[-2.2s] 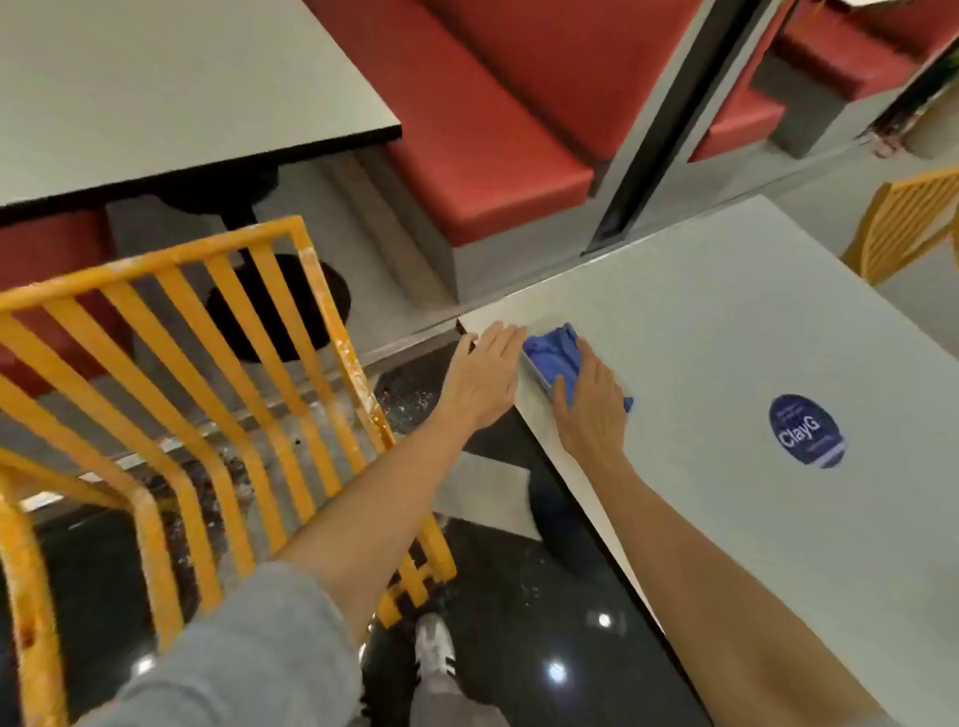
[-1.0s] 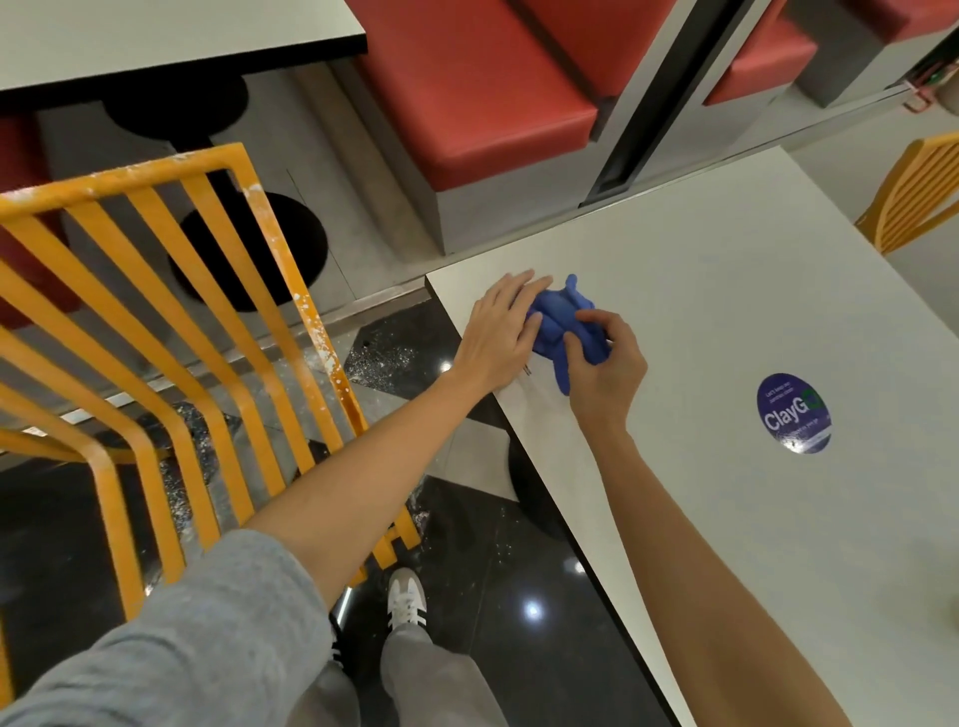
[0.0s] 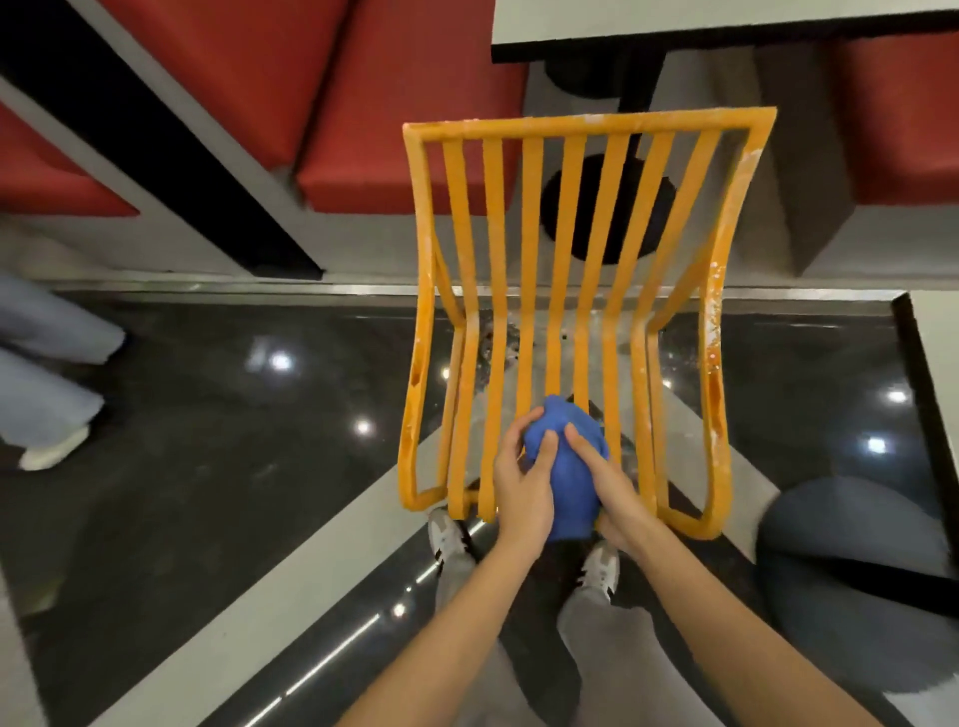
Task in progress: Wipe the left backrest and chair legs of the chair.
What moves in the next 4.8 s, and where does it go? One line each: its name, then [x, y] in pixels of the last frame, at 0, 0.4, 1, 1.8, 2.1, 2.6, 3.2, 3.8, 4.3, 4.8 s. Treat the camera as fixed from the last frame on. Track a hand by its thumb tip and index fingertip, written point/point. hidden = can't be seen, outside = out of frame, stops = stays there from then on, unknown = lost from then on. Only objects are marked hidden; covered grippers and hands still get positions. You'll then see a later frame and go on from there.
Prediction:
blue cleaning cloth: [566, 465] [472, 453] [403, 425] [412, 463] [415, 397] [415, 365] [412, 376] [422, 317] [409, 340] [409, 334]
left hand: [552, 430]/[546, 410] [381, 407]/[384, 396] [376, 415]/[412, 412] [371, 411]/[412, 411] [371, 409]/[413, 409] [401, 424]/[407, 408] [404, 429]/[403, 400] [401, 423]/[402, 398] [403, 427]/[408, 407] [402, 430]/[406, 406]
right hand: [561, 432]/[553, 438] [458, 436]/[486, 439] [401, 434]/[418, 411] [402, 473]/[408, 466] [408, 404]/[408, 407] [414, 375]/[409, 380] [405, 385]/[398, 394] [422, 327]/[416, 334] [410, 361]/[418, 331] [411, 353]/[417, 322]

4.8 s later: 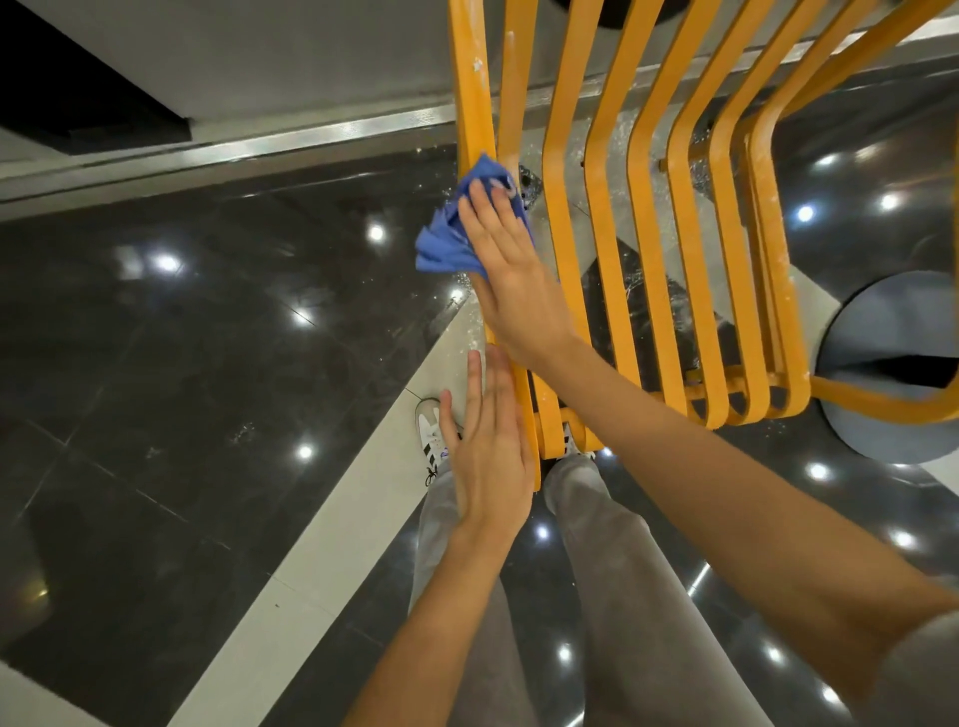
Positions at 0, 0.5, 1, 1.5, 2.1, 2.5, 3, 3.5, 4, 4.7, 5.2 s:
blue cleaning cloth: [468, 225] [473, 263] [468, 230] [499, 331] [493, 391] [509, 429] [482, 398] [502, 394] [522, 384] [505, 391] [625, 331]
left hand: [513, 403]/[495, 355] [526, 445]/[509, 399] [523, 445]/[507, 393] [459, 317]/[471, 281] [510, 264]/[508, 197] [506, 262]/[504, 198] [494, 243]/[497, 179] [489, 248]/[498, 172] [518, 275]/[517, 209] [516, 271]/[516, 207] [529, 300]/[543, 293]
right hand: [477, 260]/[475, 197] [484, 297]/[483, 234] [482, 266]/[473, 202] [486, 370]/[491, 315] [500, 425]/[507, 372] [507, 463]/[527, 406] [477, 417]/[504, 367] [500, 414]/[507, 396] [520, 391]/[519, 394] [509, 425]/[507, 374] [636, 285]/[666, 345]

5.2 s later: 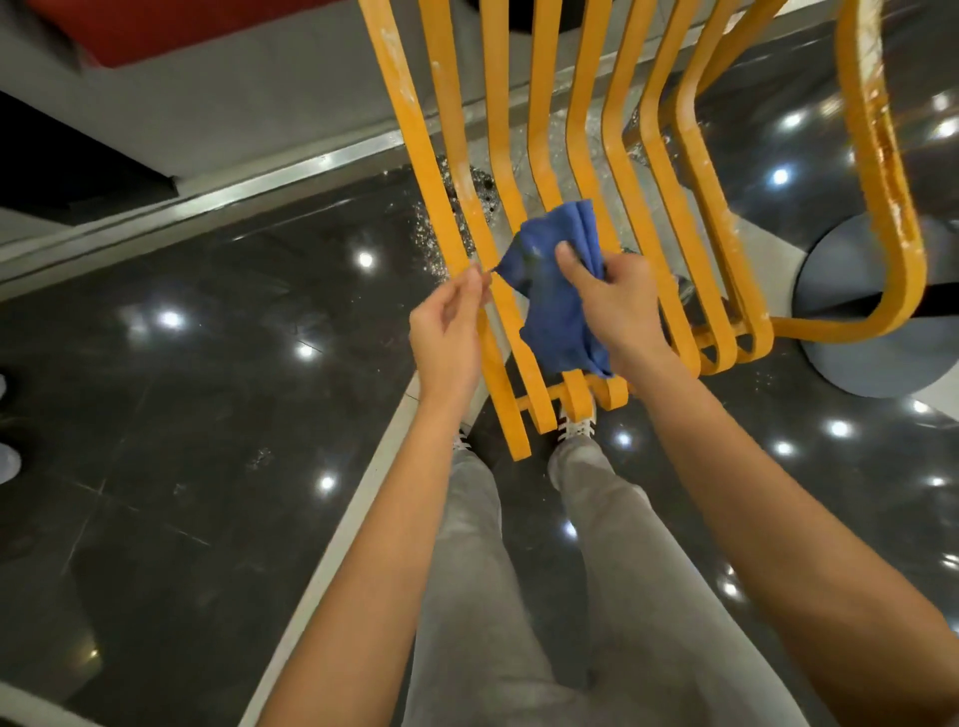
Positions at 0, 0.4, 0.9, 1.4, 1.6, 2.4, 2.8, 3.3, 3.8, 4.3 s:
blue cleaning cloth: [557, 288] [551, 315] [543, 329] [429, 192] [451, 250] [450, 251] [510, 412] [513, 445] [499, 361] [462, 280]
left hand: [474, 275]/[486, 268] [532, 319]/[528, 298] [539, 400]/[507, 353] [527, 404]/[477, 364] [524, 403]/[478, 366] [522, 402]/[476, 365] [456, 324]/[451, 289] [492, 332]/[472, 275] [472, 321]/[472, 275] [426, 322]/[432, 274]
right hand: [560, 248]/[590, 292] [557, 290]/[564, 273] [540, 312]/[545, 286] [443, 215]/[418, 183] [474, 274]/[441, 243] [463, 274]/[438, 242] [511, 444]/[499, 404] [510, 458]/[533, 427] [482, 377]/[491, 344] [462, 287]/[464, 250]

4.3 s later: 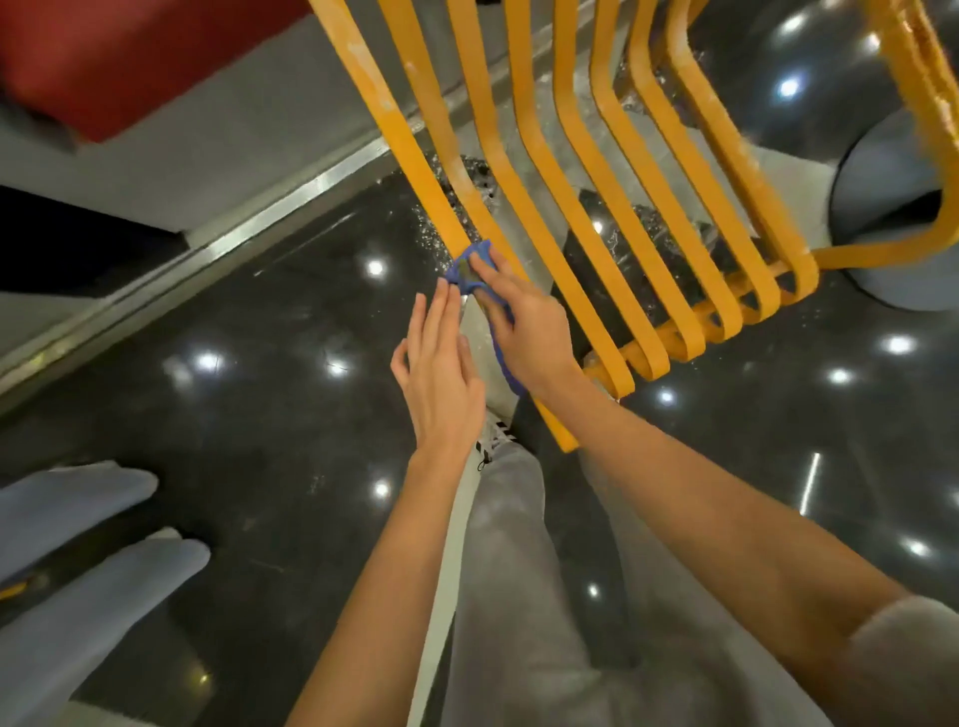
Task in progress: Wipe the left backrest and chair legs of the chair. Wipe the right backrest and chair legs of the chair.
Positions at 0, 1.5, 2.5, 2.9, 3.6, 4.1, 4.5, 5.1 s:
blue cleaning cloth: [479, 285] [348, 30] outside outside outside outside outside outside
left hand: [452, 335]/[449, 286] [309, 42]/[312, 16] outside outside outside outside outside outside
right hand: [481, 292]/[476, 254] [333, 17]/outside outside outside outside outside outside outside

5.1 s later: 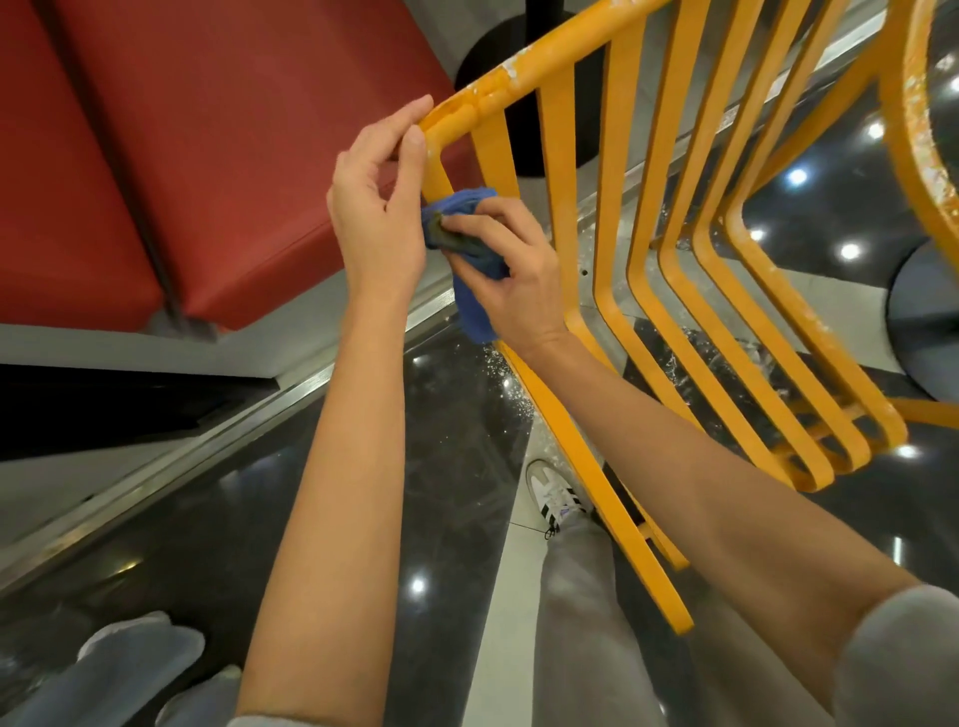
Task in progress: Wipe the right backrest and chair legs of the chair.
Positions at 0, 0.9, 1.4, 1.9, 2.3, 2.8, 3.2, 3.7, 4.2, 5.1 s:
blue cleaning cloth: [465, 247] [465, 253] [512, 344] [521, 361] [539, 397] [566, 425] [561, 422] [565, 435] [503, 330] [423, 176]
left hand: [410, 128]/[425, 104] [416, 142]/[419, 99] [419, 142]/[422, 100] [442, 173]/[397, 107] [507, 329]/[445, 286] [514, 330]/[467, 279] [512, 332]/[465, 282] [514, 330]/[469, 281] [423, 217]/[371, 181] [318, 170]/[400, 144]
right hand: [456, 244]/[460, 215] [453, 267]/[450, 238] [522, 353]/[515, 316] [518, 372]/[515, 341] [533, 428]/[520, 406] [562, 427]/[559, 401] [561, 438]/[555, 411] [564, 463]/[554, 439] [505, 349]/[499, 314] [420, 184]/[411, 108]

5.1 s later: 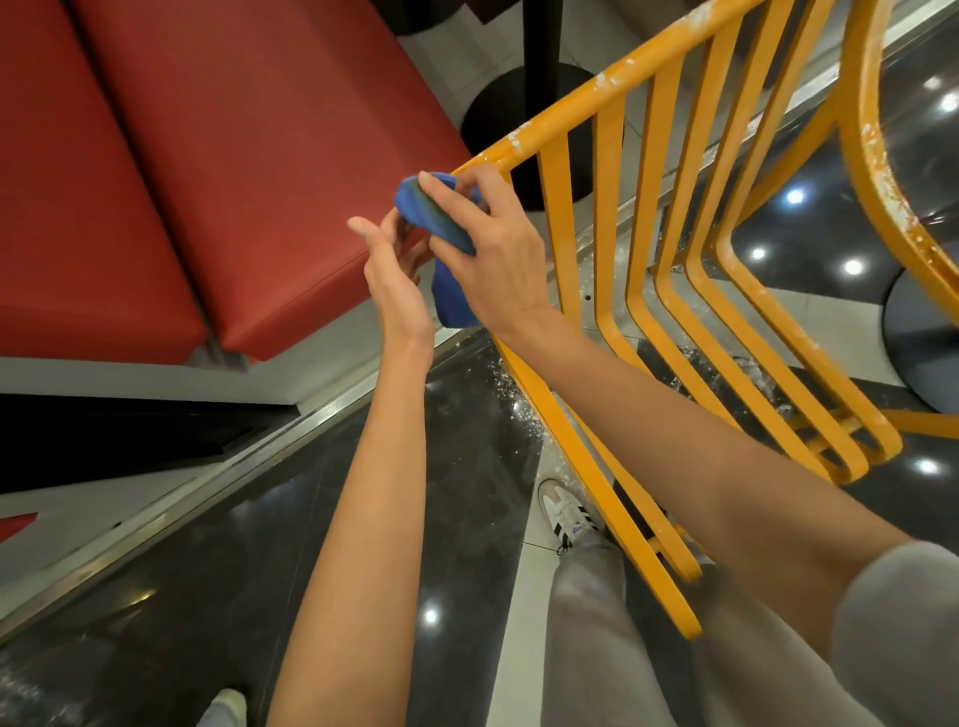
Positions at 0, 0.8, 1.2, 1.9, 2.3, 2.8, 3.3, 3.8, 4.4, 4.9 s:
blue cleaning cloth: [442, 228] [465, 218] [477, 214] [490, 202] [487, 195] [471, 173] [485, 173] [644, 73] [596, 108] [654, 60]
left hand: [356, 227]/[422, 201] [354, 224]/[397, 206] [355, 226]/[395, 206] [435, 223]/[425, 185] [436, 226]/[421, 185] [433, 229]/[421, 192] [435, 231]/[416, 188] [439, 229]/[430, 188] [439, 232]/[475, 136] [444, 236]/[477, 143]
right hand: [440, 235]/[432, 174] [455, 203]/[443, 174] [463, 161]/[467, 145] [483, 187]/[473, 150] [486, 184]/[472, 145] [439, 167]/[432, 136] [457, 177]/[444, 150] [614, 62]/[596, 38] [579, 130]/[612, 60] [627, 81]/[645, 8]

